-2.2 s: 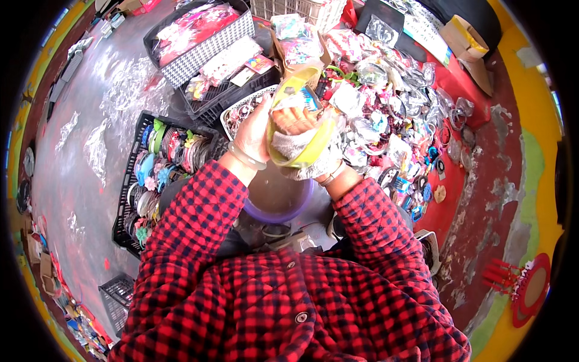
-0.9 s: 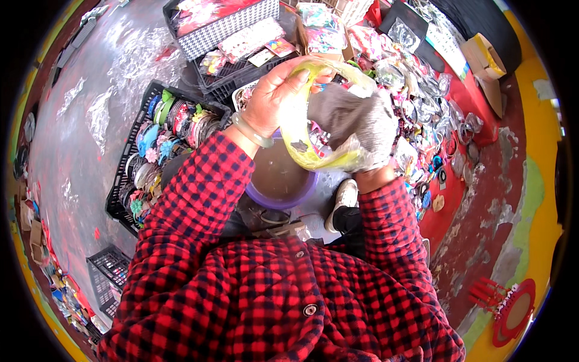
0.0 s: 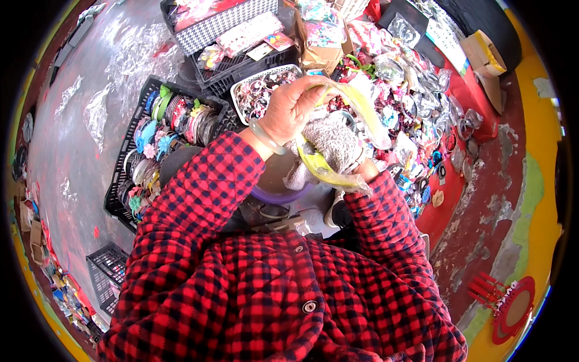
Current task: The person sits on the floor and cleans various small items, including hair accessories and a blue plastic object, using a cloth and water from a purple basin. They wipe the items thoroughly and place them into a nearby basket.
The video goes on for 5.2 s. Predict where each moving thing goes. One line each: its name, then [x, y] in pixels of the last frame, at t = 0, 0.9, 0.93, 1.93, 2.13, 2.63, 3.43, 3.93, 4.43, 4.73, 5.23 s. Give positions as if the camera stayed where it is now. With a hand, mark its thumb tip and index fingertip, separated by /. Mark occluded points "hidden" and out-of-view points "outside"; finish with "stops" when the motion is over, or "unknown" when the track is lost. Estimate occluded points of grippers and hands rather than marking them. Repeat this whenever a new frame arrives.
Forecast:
yellow headband in clear wrapper: [337, 89] [345, 96] [346, 97] [336, 78] [330, 72] [320, 62] [328, 70] [293, 51] [319, 155] [314, 117] [302, 100]
grey terry cloth: [327, 145] [324, 146] [324, 146] [320, 144] [321, 147] [321, 148] [321, 152] [347, 143] [338, 146] [339, 146] [344, 149]
left hand: [324, 91]/[333, 84] [328, 98]/[340, 92] [326, 96]/[338, 90] [319, 84]/[326, 84] [310, 73]/[317, 75] [298, 62]/[307, 66] [307, 74]/[317, 74] [267, 55]/[275, 44] [300, 118]/[327, 103] [306, 116]/[328, 104] [290, 90]/[311, 74]
right hand: [305, 124]/[295, 109] [318, 116]/[310, 102] [316, 115]/[307, 103] [337, 111]/[310, 105] [326, 116]/[304, 119] [309, 129]/[300, 125] [317, 116]/[302, 117] [322, 134]/[317, 117] [322, 144]/[312, 129] [312, 144]/[305, 128] [324, 146]/[322, 130]

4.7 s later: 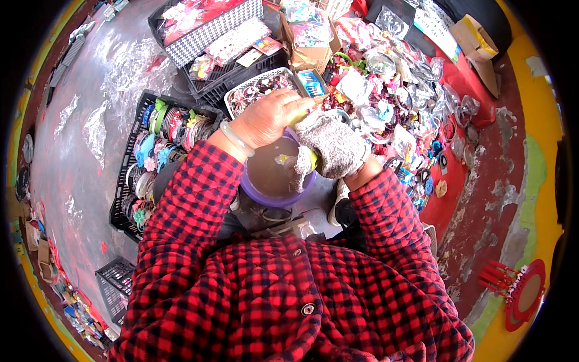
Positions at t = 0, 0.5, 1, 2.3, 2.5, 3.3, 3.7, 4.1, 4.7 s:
yellow headband in clear wrapper: [303, 118] [289, 103] [310, 94] [221, 76] [264, 84] [292, 130] [286, 87] [286, 92] [285, 93]
grey terry cloth: [331, 145] [336, 147] [356, 144] [386, 127] [361, 115] [323, 126] [319, 126] [324, 126] [340, 118]
left hand: [296, 118]/[316, 104] [277, 94]/[295, 76] [292, 98]/[301, 78] [209, 51]/[215, 73] [252, 71]/[267, 72] [298, 97]/[303, 93] [279, 81]/[295, 81] [280, 82]/[295, 82] [271, 71]/[287, 72]
right hand: [304, 145]/[295, 129] [317, 146]/[313, 130] [320, 143]/[322, 114] [384, 90]/[371, 102] [343, 111]/[335, 101] [313, 134]/[298, 111] [299, 121]/[296, 103] [307, 125]/[298, 113] [311, 121]/[314, 112]

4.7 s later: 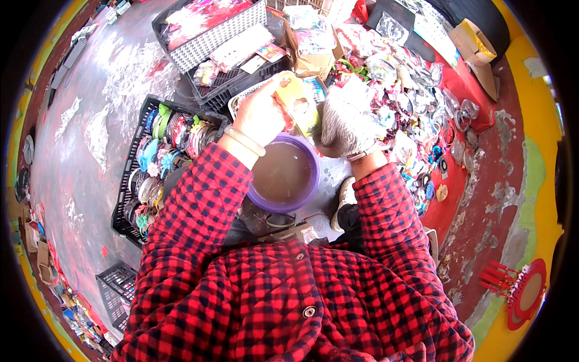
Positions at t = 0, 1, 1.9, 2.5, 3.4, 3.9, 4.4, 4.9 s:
yellow headband in clear wrapper: [297, 101] [301, 93] [236, 61] [144, 169] [168, 155] stops
grey terry cloth: [346, 125] [332, 132] [340, 142] [372, 161] [417, 196] [416, 190] [417, 184] [380, 150]
headband with grey bow: [280, 220] [280, 220] [280, 220] [280, 220] hidden hidden [338, 178] [331, 123]
left hand: [280, 79]/[295, 80] [287, 84]/[300, 85] [191, 63]/[211, 48] [155, 179]/[151, 178] [293, 223]/[294, 216] [279, 227]/[286, 221] [321, 189]/[316, 189] [310, 141]/[314, 134]
right hand: [318, 128]/[321, 119] [315, 122]/[318, 110] [326, 150]/[321, 128] [358, 133]/[363, 149] [437, 168]/[424, 175] [424, 166]/[414, 172] [440, 155]/[426, 148] [373, 127]/[367, 110]

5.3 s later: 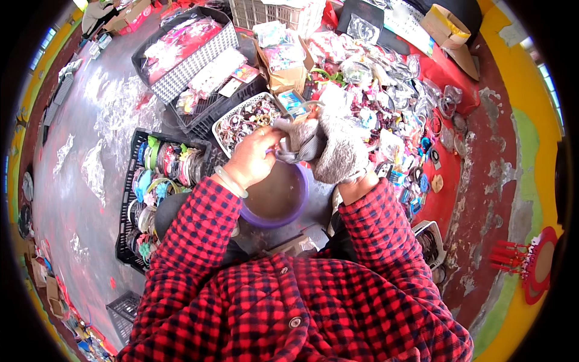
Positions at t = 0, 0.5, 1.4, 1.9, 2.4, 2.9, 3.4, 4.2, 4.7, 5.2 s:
grey terry cloth: [337, 148] [332, 150] [337, 136] [312, 157] [311, 159] [330, 143] [306, 158] [332, 149] [314, 149] [308, 139]
headband with grey bow: [297, 138] [303, 134] [286, 148] [294, 155] [302, 162] [309, 170] [276, 134] [287, 143] [284, 142] [268, 128]
left hand: [269, 153]/[285, 138] [307, 156]/[307, 147] [300, 153]/[304, 143] [311, 176]/[321, 148] [304, 180]/[319, 157] [316, 186]/[320, 173] [304, 165]/[314, 139] [295, 155]/[303, 141] [311, 171]/[320, 147] [260, 115]/[278, 108]
right hand: [307, 147]/[300, 119] [306, 132]/[301, 115] [314, 124]/[318, 123] [283, 154]/[280, 132] [282, 181]/[275, 144] [307, 141]/[309, 125] [289, 166]/[278, 143] [313, 128]/[297, 132] [309, 131]/[299, 125] [285, 123]/[281, 119]

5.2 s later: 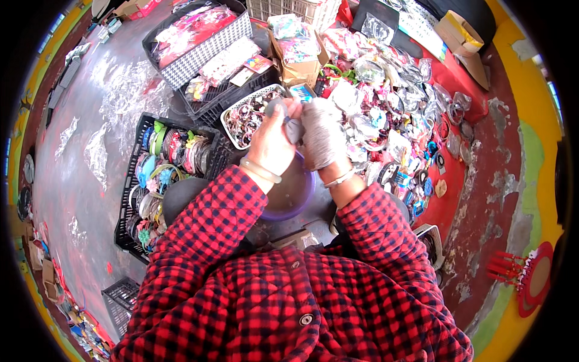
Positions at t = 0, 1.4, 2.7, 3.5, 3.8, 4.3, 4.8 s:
grey terry cloth: [323, 134] [367, 127] [335, 145] [379, 122] [408, 123] [331, 146] [335, 135]
headband with grey bow: [287, 119] [329, 105] hidden [287, 111] [252, 98] [298, 118] [297, 117]
left hand: [277, 106]/[295, 100] [291, 113]/[309, 126] [324, 147]/[333, 134] [284, 118]/[299, 114] [244, 101]/[266, 96] [316, 142]/[325, 127] [318, 157]/[326, 145]
right hand: [301, 115]/[297, 111] [334, 126]/[354, 93] [318, 132]/[319, 125] [418, 106]/[400, 96] [431, 106]/[420, 100] [309, 132]/[308, 130] [318, 115]/[312, 117]

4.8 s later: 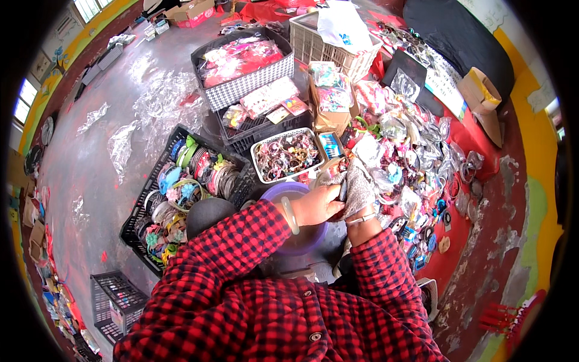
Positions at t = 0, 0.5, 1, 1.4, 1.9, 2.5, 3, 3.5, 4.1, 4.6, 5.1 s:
grey terry cloth: [356, 186] [353, 189] [349, 193] [363, 191] [359, 190] [356, 187] [351, 191] [349, 191] [361, 177] [344, 191] [356, 187]
headband with grey bow: [328, 165] [328, 164] [327, 164] [344, 182] [344, 189] [338, 198] [325, 172] [322, 173] [319, 170] [330, 171] [334, 166]
left hand: [339, 203]/[347, 194] [343, 196]/[353, 183] [342, 197]/[355, 180] [343, 198]/[350, 190] [346, 209]/[358, 191] [342, 207]/[352, 194] [340, 194]/[352, 177] [341, 197]/[352, 181] [309, 155]/[325, 163] [331, 176]/[343, 171] [340, 190]/[347, 179]
right hand: [344, 166]/[339, 167] [342, 174]/[341, 173] [334, 183]/[334, 182] [360, 162]/[347, 172] [339, 178]/[340, 172] [342, 167]/[341, 167] [332, 184]/[333, 180] [332, 182]/[333, 180] [343, 166]/[346, 159] [326, 175]/[325, 172] [335, 180]/[334, 174]

